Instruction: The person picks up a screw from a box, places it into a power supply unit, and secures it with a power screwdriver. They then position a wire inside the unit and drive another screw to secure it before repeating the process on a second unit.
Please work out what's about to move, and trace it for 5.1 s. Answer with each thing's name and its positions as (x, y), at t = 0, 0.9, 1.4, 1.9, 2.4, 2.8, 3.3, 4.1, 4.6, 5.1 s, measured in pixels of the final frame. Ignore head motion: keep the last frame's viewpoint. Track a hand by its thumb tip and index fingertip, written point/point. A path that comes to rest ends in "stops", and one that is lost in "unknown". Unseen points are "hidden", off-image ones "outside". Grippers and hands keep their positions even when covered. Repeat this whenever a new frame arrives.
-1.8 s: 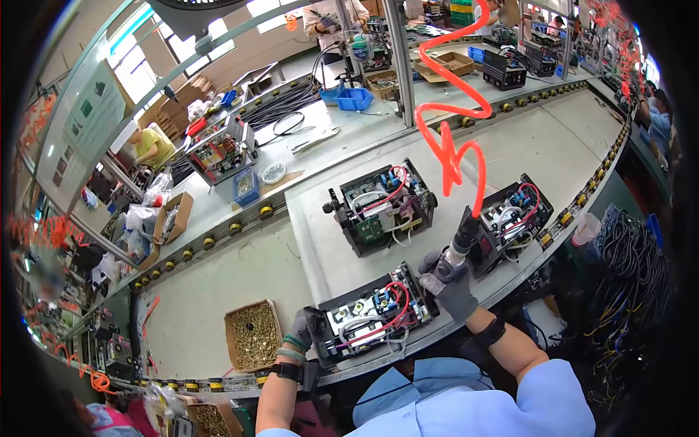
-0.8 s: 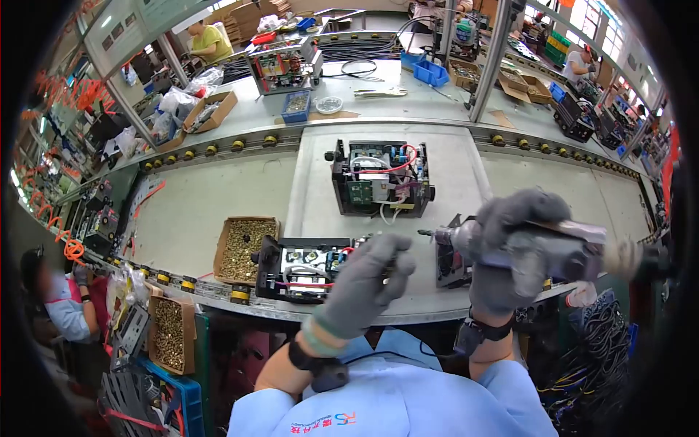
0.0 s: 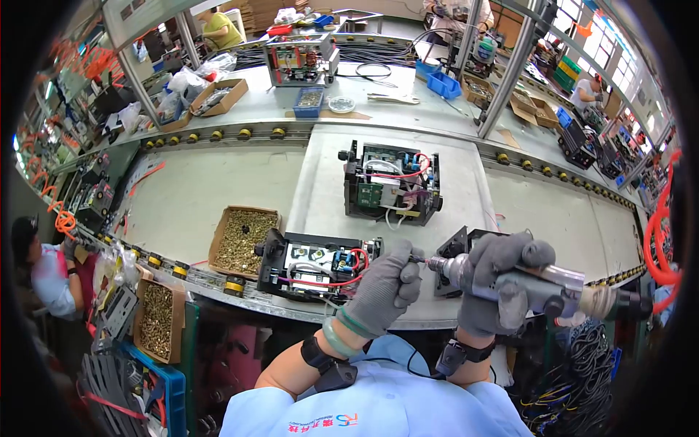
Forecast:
pneumatic screwdriver: (535, 287) (536, 298) (535, 290) (531, 286) (526, 272) (515, 273) (522, 275) (450, 203) (401, 182) (413, 176)
small brass screw: (416, 259) (438, 274) (439, 273) (433, 274) (428, 269) (416, 272) (427, 277) (434, 297) hidden hidden
left hand: (403, 240)/(419, 258) (364, 188)/(357, 171) (273, 145)/(268, 147) (352, 195)/(334, 186) (236, 188)/(229, 194) (351, 188)/(330, 182) (354, 146)/(350, 156) (258, 167)/(263, 173) (364, 205)/(378, 211) (344, 159)/(351, 167)
right hand: (507, 293)/(537, 245) (536, 297)/(557, 257) (537, 290)/(552, 250) (530, 286)/(543, 246) (522, 270)/(532, 235) (515, 274)/(521, 235) (522, 273)/(527, 239) (436, 200)/(429, 195) (394, 206)/(398, 200) (398, 204)/(399, 193)

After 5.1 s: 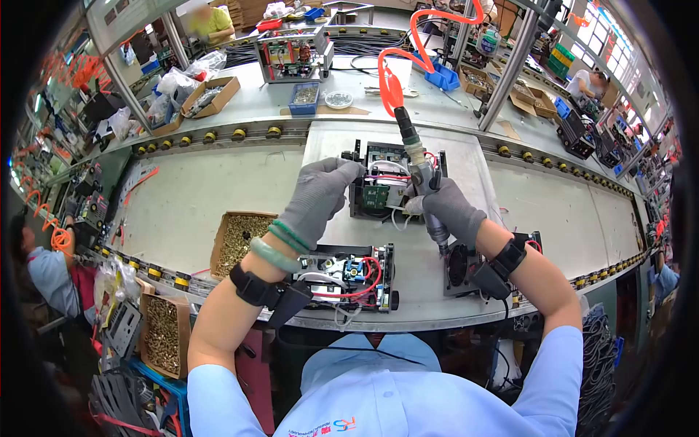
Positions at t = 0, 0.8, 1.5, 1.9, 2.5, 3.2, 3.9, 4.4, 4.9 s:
pneumatic screwdriver: (423, 178) (436, 171) (433, 173) (470, 175) (458, 192) (426, 168) (430, 177) (489, 94) (465, 89)
small brass screw: hidden hidden (436, 269) (435, 274) (433, 282) (428, 260) (438, 264) (417, 146) (403, 146)
left hand: (355, 165)/(361, 173) (387, 190)/(388, 198) (384, 184)/(380, 182) (416, 185)/(405, 186) (409, 183)/(409, 179) (408, 166)/(406, 176) (417, 167)/(417, 171) (414, 168)/(412, 172) (413, 169)/(412, 175)
right hand: (408, 207)/(409, 196) (420, 194)/(414, 175) (410, 196)/(410, 178) (449, 202)/(444, 178) (435, 204)/(434, 197) (408, 185)/(409, 180) (414, 200)/(415, 191) (464, 92)/(470, 76) (439, 88)/(444, 73)

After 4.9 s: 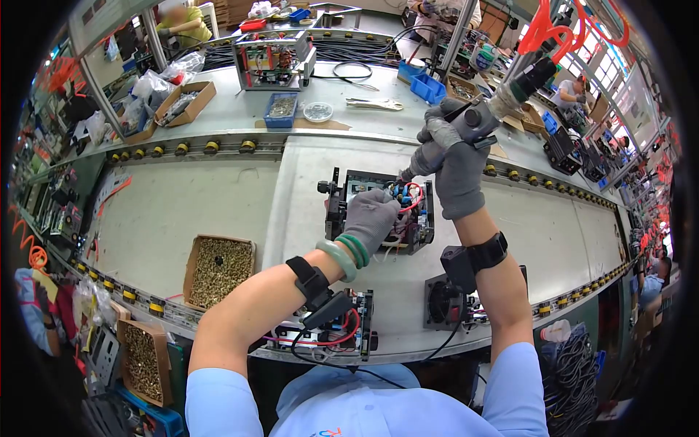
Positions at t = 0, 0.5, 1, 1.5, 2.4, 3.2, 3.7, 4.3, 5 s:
pneumatic screwdriver: (467, 126) (435, 122) (419, 126) (418, 121) (410, 116) (557, 261) (557, 329) (532, 337) (505, 349)
small brass screw: hidden hidden hidden hidden hidden hidden (432, 307) (433, 323) (429, 314)
left hand: (397, 204)/(395, 210) (412, 229)/(401, 223) (415, 226)/(407, 217) (362, 232)/(372, 207) (373, 235)/(378, 211) (263, 232)/(271, 215) (421, 306)/(432, 313) (414, 305)/(429, 305) (417, 299)/(431, 303)
right hand: (437, 123)/(444, 104) (401, 130)/(409, 113) (384, 136)/(391, 117) (380, 136)/(387, 118) (366, 139)/(376, 125) (569, 267)/(569, 209) (538, 330)/(560, 288) (526, 334)/(545, 295) (531, 357)/(540, 317)

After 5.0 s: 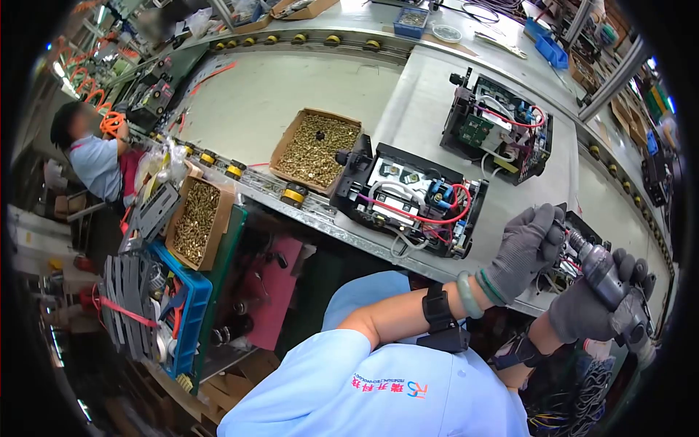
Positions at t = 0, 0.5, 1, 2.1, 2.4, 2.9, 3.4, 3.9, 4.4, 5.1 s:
pneumatic screwdriver: (612, 290) (648, 289) hidden (615, 116) (603, 110) (587, 103) (555, 55) (656, 130) (617, 251) (603, 243)
small brass screw: (557, 224) (581, 229) (602, 262) (534, 127) (523, 127) hidden hidden hidden hidden hidden
left hand: (547, 206)/(556, 218) (535, 196)/(541, 209) (518, 157)/(528, 170) (531, 142)/(534, 140) (528, 142)/(535, 145) (520, 131)/(530, 138) (526, 139)/(531, 148) (509, 190)/(516, 191) (508, 253)/(512, 262) (506, 264)/(499, 274)

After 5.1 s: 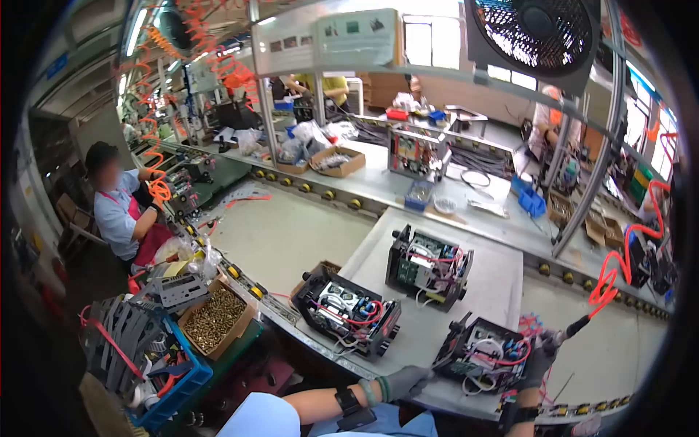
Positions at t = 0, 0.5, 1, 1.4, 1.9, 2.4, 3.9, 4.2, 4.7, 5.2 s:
pneumatic screwdriver: (549, 345) (565, 355) (504, 386) (505, 381) (489, 382) (505, 403) (534, 390) (550, 386) (549, 383) (558, 391)
small brass screw: hidden hidden hidden (440, 384) (408, 380) hidden (469, 360) (487, 356) (488, 364) (499, 366)
left hand: (433, 371)/(425, 378) (441, 359)/(445, 368) (415, 377)/(424, 368) (426, 376)/(434, 370) (405, 370)/(412, 375) (422, 373)/(427, 379) (459, 347)/(466, 359) (454, 339)/(455, 338) (465, 330)/(462, 342) (465, 346)/(468, 356)
right hand: (537, 340)/(543, 335) (556, 346)/(563, 337) (498, 382)/(506, 361) (493, 378)/(501, 359) (476, 378)/(490, 354) (497, 396)/(509, 377) (542, 393)/(557, 367) (553, 388)/(567, 366) (552, 385)/(564, 365) (556, 390)/(573, 367)

